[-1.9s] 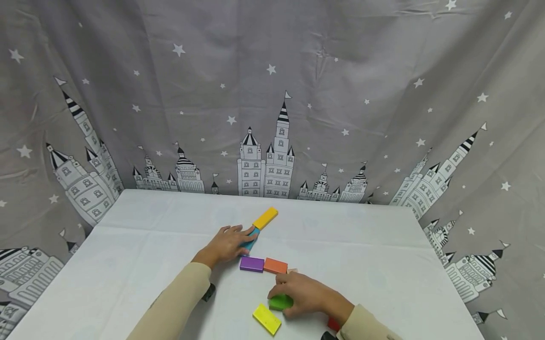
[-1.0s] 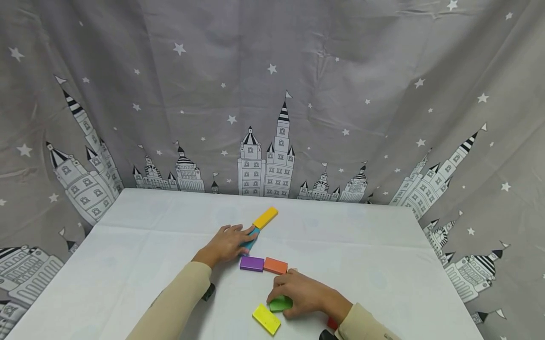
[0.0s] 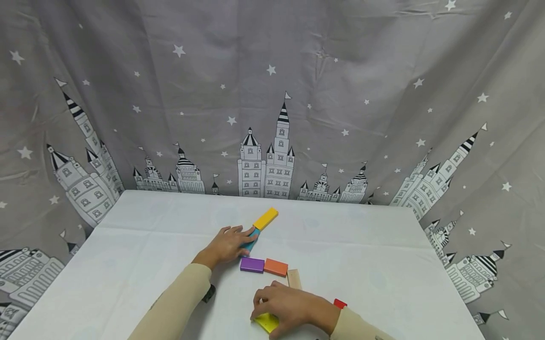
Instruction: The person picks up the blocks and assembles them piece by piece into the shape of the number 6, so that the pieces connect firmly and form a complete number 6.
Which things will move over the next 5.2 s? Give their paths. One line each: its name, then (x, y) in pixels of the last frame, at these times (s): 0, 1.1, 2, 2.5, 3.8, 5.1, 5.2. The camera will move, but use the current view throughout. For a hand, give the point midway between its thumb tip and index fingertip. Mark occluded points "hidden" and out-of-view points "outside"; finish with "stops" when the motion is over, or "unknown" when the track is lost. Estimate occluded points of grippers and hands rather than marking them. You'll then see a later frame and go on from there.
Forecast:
yellow block: (267, 321) (256, 310) (253, 299) stops
red block: (339, 307) (339, 307) (339, 307) (339, 307) (339, 307) (339, 307) (347, 317)
right hand: (248, 329) (240, 317) (239, 305) (239, 306) (246, 300) (322, 319) (324, 322)

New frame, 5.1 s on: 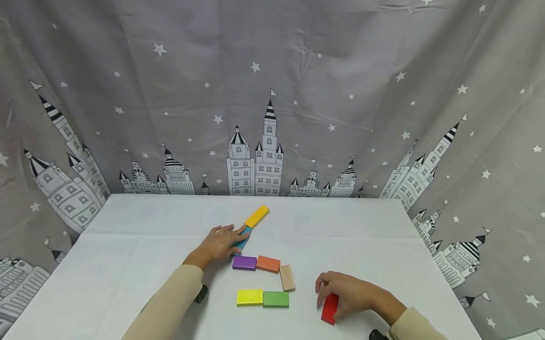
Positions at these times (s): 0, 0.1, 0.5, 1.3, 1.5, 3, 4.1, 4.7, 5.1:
red block: (330, 309) (330, 309) (329, 312) (318, 308) (313, 299) (242, 277) (220, 289) stops
right hand: (315, 313) (316, 316) (316, 315) (300, 311) (295, 303) (227, 282) (203, 291) (205, 296) (205, 295)

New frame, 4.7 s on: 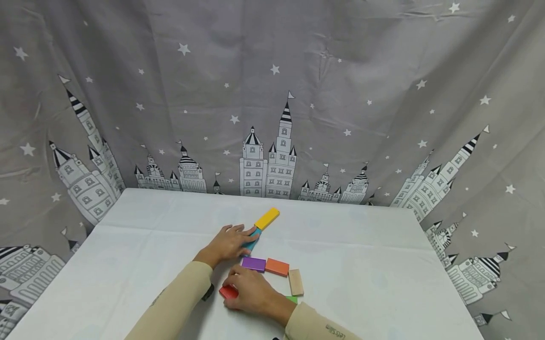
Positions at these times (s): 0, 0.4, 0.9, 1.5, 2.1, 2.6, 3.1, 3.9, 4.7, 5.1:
left hand: (245, 244) (246, 244) (246, 244) (246, 244) (246, 244) (246, 244) (247, 244) (247, 243) (228, 275) (228, 294)
right hand: (214, 295) (215, 294) (219, 292) (237, 290) (243, 298) stops

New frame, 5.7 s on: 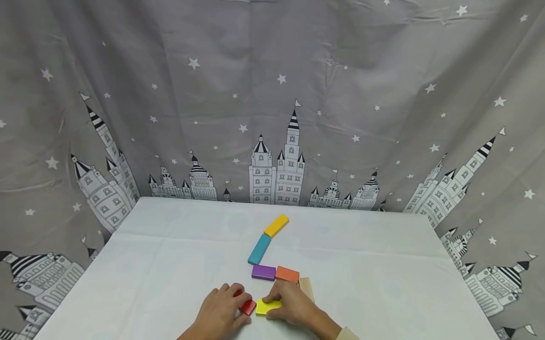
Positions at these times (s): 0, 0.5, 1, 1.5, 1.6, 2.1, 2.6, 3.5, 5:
red block: (244, 303) (244, 303) (241, 298) (239, 293) (239, 292) (238, 292) (238, 291) (238, 290) (243, 276)
left hand: (241, 310) (240, 309) (235, 308) (231, 303) (230, 302) (234, 299) (234, 294) (234, 291) (239, 278)

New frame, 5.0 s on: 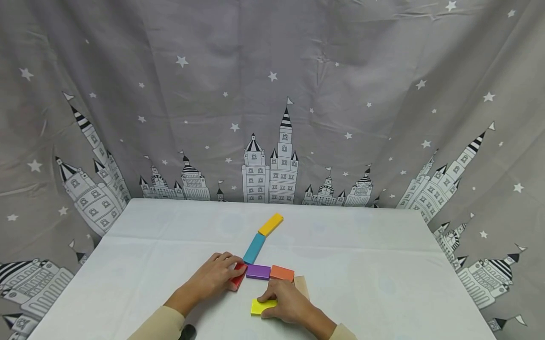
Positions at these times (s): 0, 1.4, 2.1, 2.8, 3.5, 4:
left hand: (233, 279) (234, 276) (234, 273) (238, 265) (237, 265) unknown

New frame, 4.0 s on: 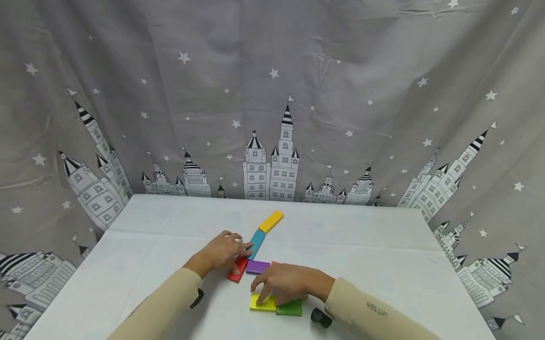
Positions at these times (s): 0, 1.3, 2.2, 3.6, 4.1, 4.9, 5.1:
yellow block: (263, 302) (256, 304) (248, 305) (231, 298) stops
right hand: (254, 304) (244, 309) (233, 313) (216, 305) (214, 304) (216, 300) (217, 300)

